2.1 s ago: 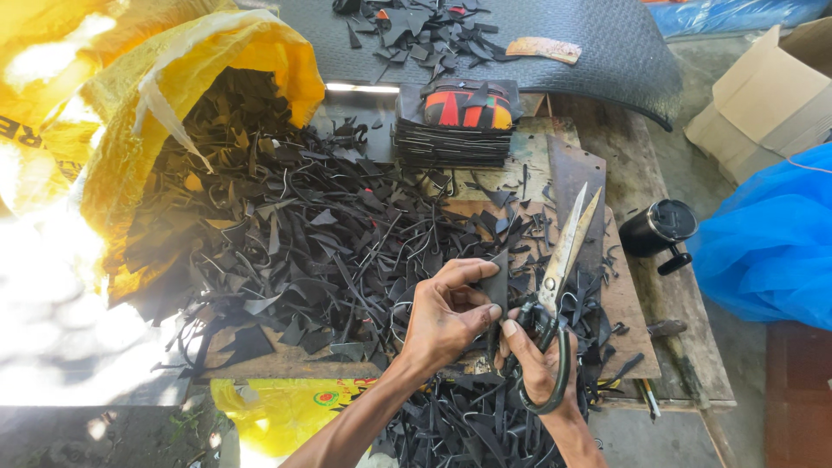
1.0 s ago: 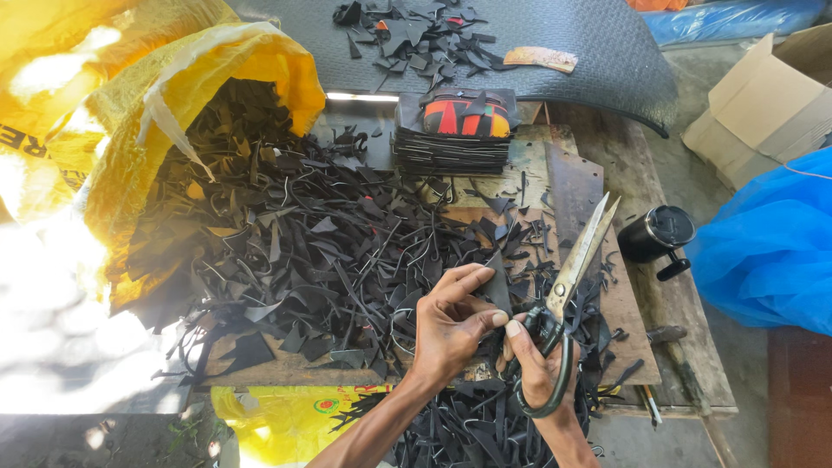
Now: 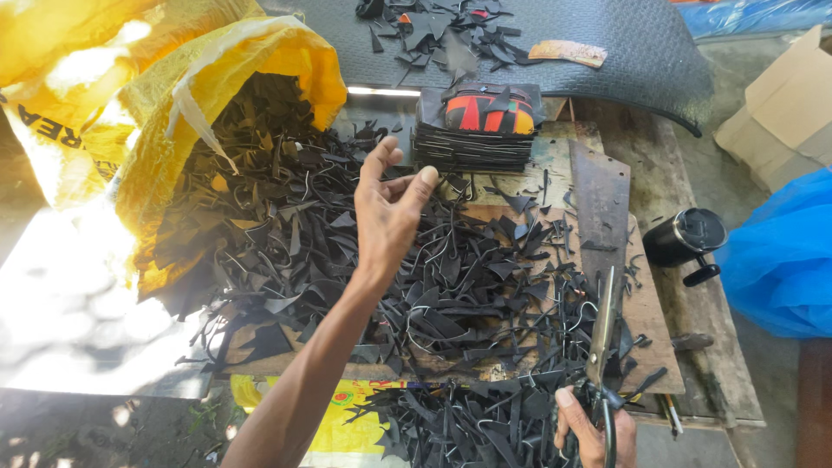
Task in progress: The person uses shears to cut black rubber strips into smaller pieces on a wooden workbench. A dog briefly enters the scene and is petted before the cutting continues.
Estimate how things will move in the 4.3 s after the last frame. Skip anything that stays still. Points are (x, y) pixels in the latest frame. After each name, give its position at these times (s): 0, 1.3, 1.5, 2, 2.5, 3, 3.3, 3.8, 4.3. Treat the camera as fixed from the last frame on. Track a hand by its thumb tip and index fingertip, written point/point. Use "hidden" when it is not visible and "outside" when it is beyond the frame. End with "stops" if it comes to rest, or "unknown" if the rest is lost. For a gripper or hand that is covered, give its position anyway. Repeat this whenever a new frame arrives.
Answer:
large metal shears with dark handles: (597, 369) (565, 363) (557, 347) (558, 340) (578, 359) (574, 362) (579, 359) (579, 356) (571, 358)
narrow rectangular black rubber piece: hidden (479, 297) (496, 299) (502, 309) (454, 41) hidden hidden hidden hidden
handful of black rubber scraps: hidden hidden hidden hidden hidden (476, 278) (497, 264) (441, 269) (511, 286)
left hand: (437, 187)/(420, 167) (468, 293)/(490, 288) (484, 306)/(502, 293) (499, 321)/(505, 291) (444, 226)/(442, 214) (441, 308)/(470, 274) (486, 287)/(484, 261) (424, 295)/(418, 249) (493, 311)/(513, 296)
right hand: (564, 398)/(565, 396) (536, 393)/(534, 395) (526, 376)/(523, 377) (525, 367)/(520, 369) (547, 387)/(541, 392) (544, 393)/(543, 392) (548, 390)/(547, 389) (551, 388)/(547, 390) (545, 390)/(542, 395)

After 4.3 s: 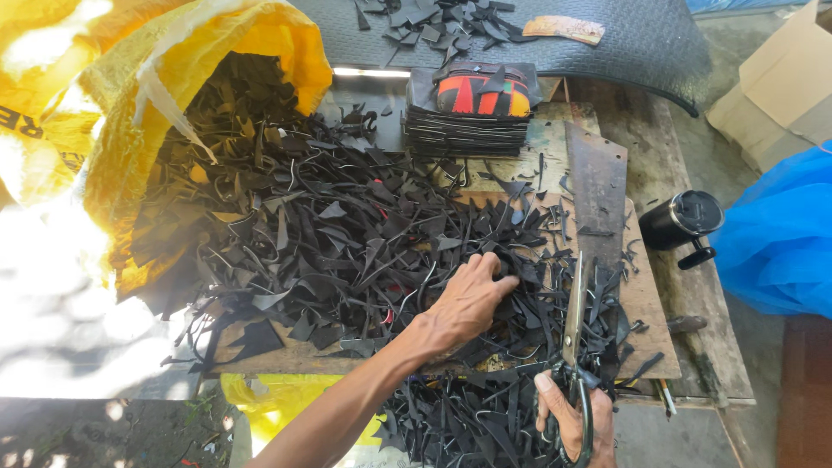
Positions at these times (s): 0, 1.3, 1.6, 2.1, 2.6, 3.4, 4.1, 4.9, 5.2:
large metal shears with dark handles: (571, 348) (548, 353) (585, 317) (591, 286) (534, 353) (538, 339) (541, 342) stops
angular black rubber piece: hidden (498, 255) (522, 278) (535, 293) (509, 237) (523, 269) stops
left hand: (491, 301)/(511, 286) (490, 268)/(491, 243) (505, 283)/(505, 267) (514, 292)/(513, 286) (493, 253)/(490, 226) (520, 281)/(524, 253) (525, 284)/(526, 254) (526, 286)/(528, 255) (524, 293)/(520, 251)
right hand: (544, 380)/(541, 386) (522, 387)/(523, 390) (550, 351)/(542, 349) (546, 318)/(540, 313) (500, 407)/(512, 374) (508, 374)/(519, 374) (522, 366)/(522, 382) (520, 372)/(522, 394) (518, 371)/(522, 403)

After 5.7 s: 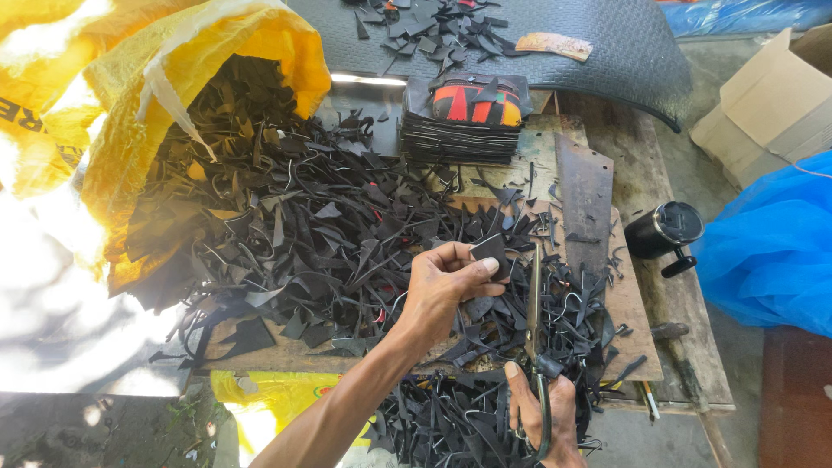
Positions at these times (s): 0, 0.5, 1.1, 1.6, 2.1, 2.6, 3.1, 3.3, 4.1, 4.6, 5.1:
large metal shears with dark handles: (533, 342) (547, 348) (511, 342) (519, 337) (520, 339) (521, 340) (521, 341) (522, 342) (527, 357) (529, 354) (551, 351)
angular black rubber piece: (489, 254) (485, 277) (505, 278) (512, 290) (513, 290) (513, 292) (514, 291) (514, 295) (522, 305) (521, 305) (472, 348)
left hand: (492, 265)/(490, 260) (477, 279)/(480, 256) (500, 292)/(505, 265) (510, 302)/(516, 276) (509, 303)/(517, 274) (510, 303)/(519, 272) (511, 305)/(519, 273) (511, 307)/(520, 275) (518, 319)/(528, 289) (516, 317)/(524, 289) (472, 368)/(494, 365)
right hand: (511, 367)/(511, 386) (526, 373)/(527, 391) (484, 385)/(488, 373) (495, 372)/(495, 374) (494, 377)/(500, 386) (494, 375)/(497, 379) (493, 378)/(499, 387) (491, 379)/(497, 385) (496, 384)/(499, 401) (500, 410)/(503, 392) (526, 375)/(531, 398)

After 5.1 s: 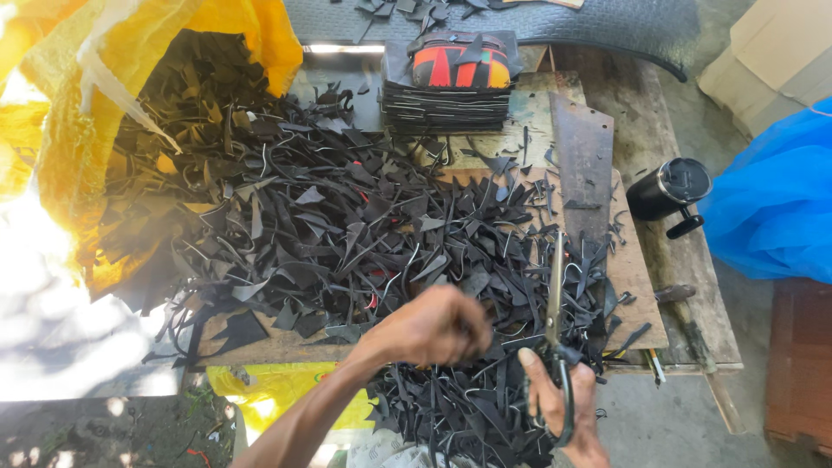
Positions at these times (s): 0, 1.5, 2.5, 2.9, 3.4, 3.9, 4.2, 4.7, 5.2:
large metal shears with dark handles: (553, 329) (541, 312) (574, 278) (524, 334) (525, 324) (531, 329) (530, 334) (529, 345) (550, 335)
small black rubber piece: hidden (491, 273) (515, 286) (499, 250) (513, 267) (520, 274) (521, 276) (521, 287) (466, 349)
left hand: (469, 351)/(491, 348) (482, 290)/(485, 258) (509, 302)/(507, 284) (492, 266)/(492, 239) (511, 284)/(512, 253) (518, 289)/(520, 259) (520, 291)/(522, 261) (521, 300)/(522, 272) (472, 344)/(470, 340)
right hand: (526, 355)/(533, 378) (508, 349)/(509, 353) (526, 311)/(521, 315) (494, 382)/(498, 361) (489, 373)/(504, 353) (511, 365)/(507, 368) (514, 366)/(510, 379) (507, 370)/(510, 399) (527, 363)/(528, 391)

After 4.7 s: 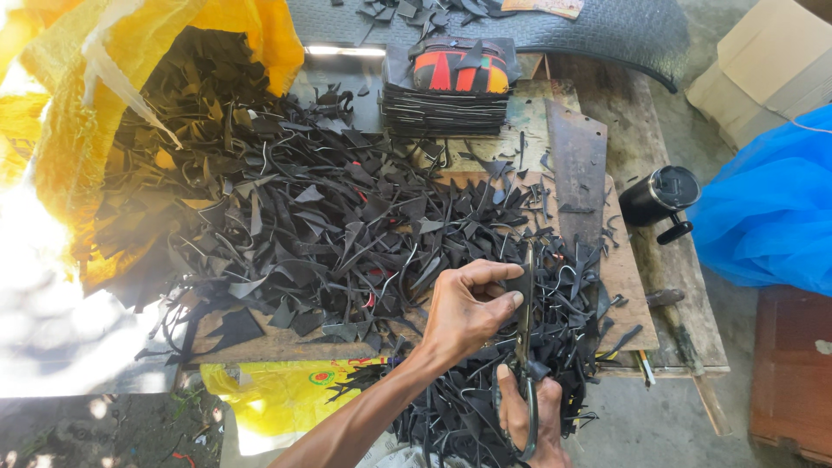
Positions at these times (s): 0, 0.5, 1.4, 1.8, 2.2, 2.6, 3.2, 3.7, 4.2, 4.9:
large metal shears with dark handles: (524, 344) (544, 334) (538, 338) (534, 334) (550, 320) (573, 261) (561, 278) (567, 265) (566, 275) (552, 265)
small black rubber piece: (517, 286) (463, 348) hidden hidden hidden hidden hidden hidden hidden hidden
wide black rubber piece: hidden hidden hidden hidden (494, 268) (513, 293) (511, 293) (508, 308) (499, 298) (488, 293)
left hand: (517, 299)/(519, 272) (469, 342)/(467, 338) (458, 270)/(453, 260) (459, 274)/(454, 260) (481, 267)/(472, 262) (488, 285)/(484, 281) (516, 296)/(502, 294) (503, 309)/(515, 304) (504, 309)/(501, 295) (498, 296)/(503, 279)
right hand: (502, 369)/(505, 398) (522, 362)/(523, 389) (517, 363)/(519, 388) (515, 361)/(518, 388) (524, 346)/(525, 371) (531, 297)/(533, 306) (520, 306)/(520, 311) (538, 301)/(532, 309) (519, 312)/(522, 312) (523, 305)/(521, 310)

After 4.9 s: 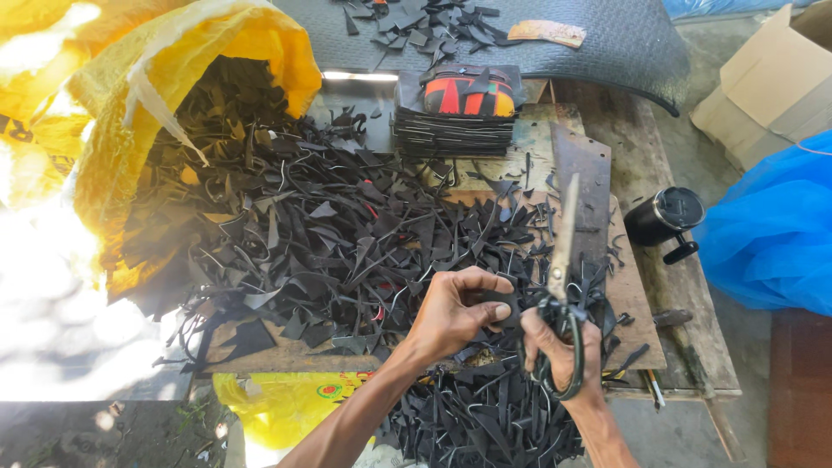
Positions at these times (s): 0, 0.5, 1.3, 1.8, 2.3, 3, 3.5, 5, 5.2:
large metal shears with dark handles: (558, 279) (534, 294) (505, 360) (502, 325) (506, 324) (512, 325) (515, 328) stops
wide black rubber piece: (495, 307) (485, 295) (463, 222) (481, 247) (482, 252) (485, 257) (490, 261) (500, 280) (501, 281)
left hand: (505, 309)/(510, 293) (493, 302)/(499, 276) (467, 236)/(471, 201) (486, 263)/(491, 224) (486, 266)/(492, 228) (491, 270)/(495, 233) (495, 274)/(501, 238) (505, 294)/(508, 261) (508, 298)/(510, 266)
right hand: (530, 318)/(528, 324) (510, 332)/(514, 335) (485, 407)/(490, 383) (476, 384)/(483, 355) (477, 383)/(492, 365) (488, 375)/(498, 373) (502, 369)/(500, 375) (499, 364)/(504, 387) (503, 361)/(507, 389)

